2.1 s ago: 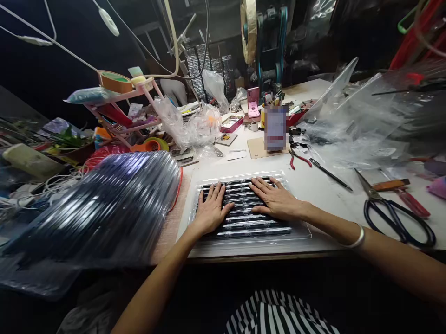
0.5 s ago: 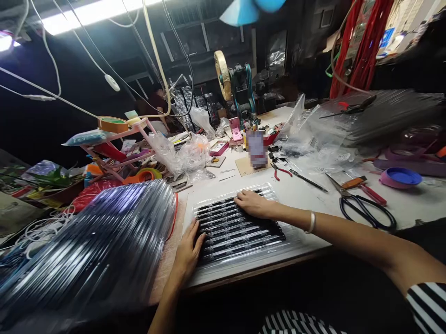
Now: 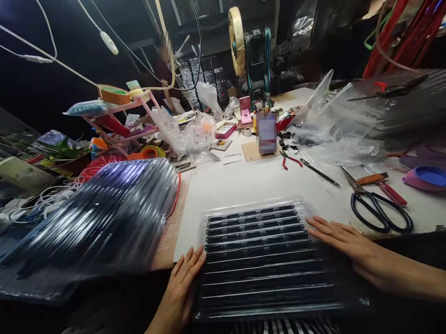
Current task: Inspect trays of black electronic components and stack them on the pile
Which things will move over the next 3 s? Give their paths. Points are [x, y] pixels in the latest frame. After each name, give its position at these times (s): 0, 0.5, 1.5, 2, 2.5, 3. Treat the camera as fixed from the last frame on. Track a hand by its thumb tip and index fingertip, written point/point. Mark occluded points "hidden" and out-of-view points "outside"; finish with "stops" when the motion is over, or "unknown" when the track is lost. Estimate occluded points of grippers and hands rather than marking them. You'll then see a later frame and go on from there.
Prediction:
clear tray of black components: [263, 255] [242, 192] [248, 215] [242, 224] [316, 266] [386, 294]
left hand: [194, 277]/[207, 253] [181, 201]/[185, 198] [243, 225]/[230, 196] [204, 215]/[201, 204] [261, 213]/[258, 196] [409, 302]/[364, 268]

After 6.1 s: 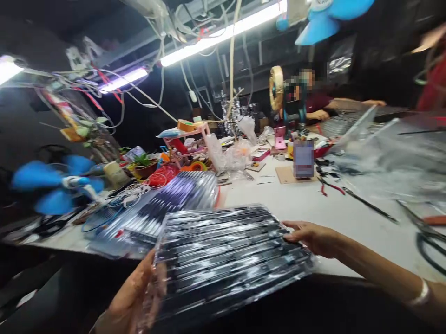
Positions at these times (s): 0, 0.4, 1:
clear tray of black components: [226, 258] [286, 230] [295, 221]
clear plastic tray lid: [226, 252] [289, 225] [294, 203]
left hand: [154, 266]/[160, 244] [238, 224]/[239, 222] [237, 219]/[230, 212]
right hand: [285, 238]/[271, 229] [327, 226]/[331, 232] [354, 209]/[343, 209]

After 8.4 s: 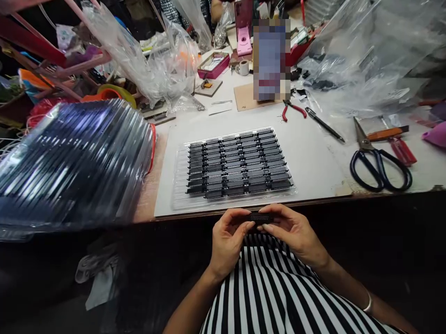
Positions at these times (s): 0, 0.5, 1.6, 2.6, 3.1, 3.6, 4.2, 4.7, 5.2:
clear tray of black components: [233, 167] [233, 167] [233, 167] [233, 167] [233, 167] [232, 171] [232, 185] [240, 198] [232, 191]
small black electronic component: [261, 218] [257, 220] [257, 224] [182, 197] [188, 202] [188, 202] hidden hidden hidden
left hand: [254, 223]/[250, 215] [248, 224]/[249, 216] [251, 227]/[251, 222] [180, 209]/[180, 200] [175, 211]/[180, 197] [179, 208]/[175, 193] [158, 212]/[160, 203] [157, 205]/[168, 196] [150, 187]/[160, 170]
right hand: [266, 226]/[262, 213] [261, 228]/[257, 216] [262, 226]/[259, 222] [260, 229]/[256, 222] [286, 211]/[286, 200] unknown

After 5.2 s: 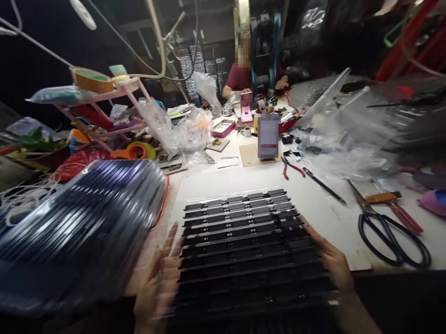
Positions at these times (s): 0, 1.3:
left hand: [161, 249]/[173, 227] [171, 248]/[178, 227]

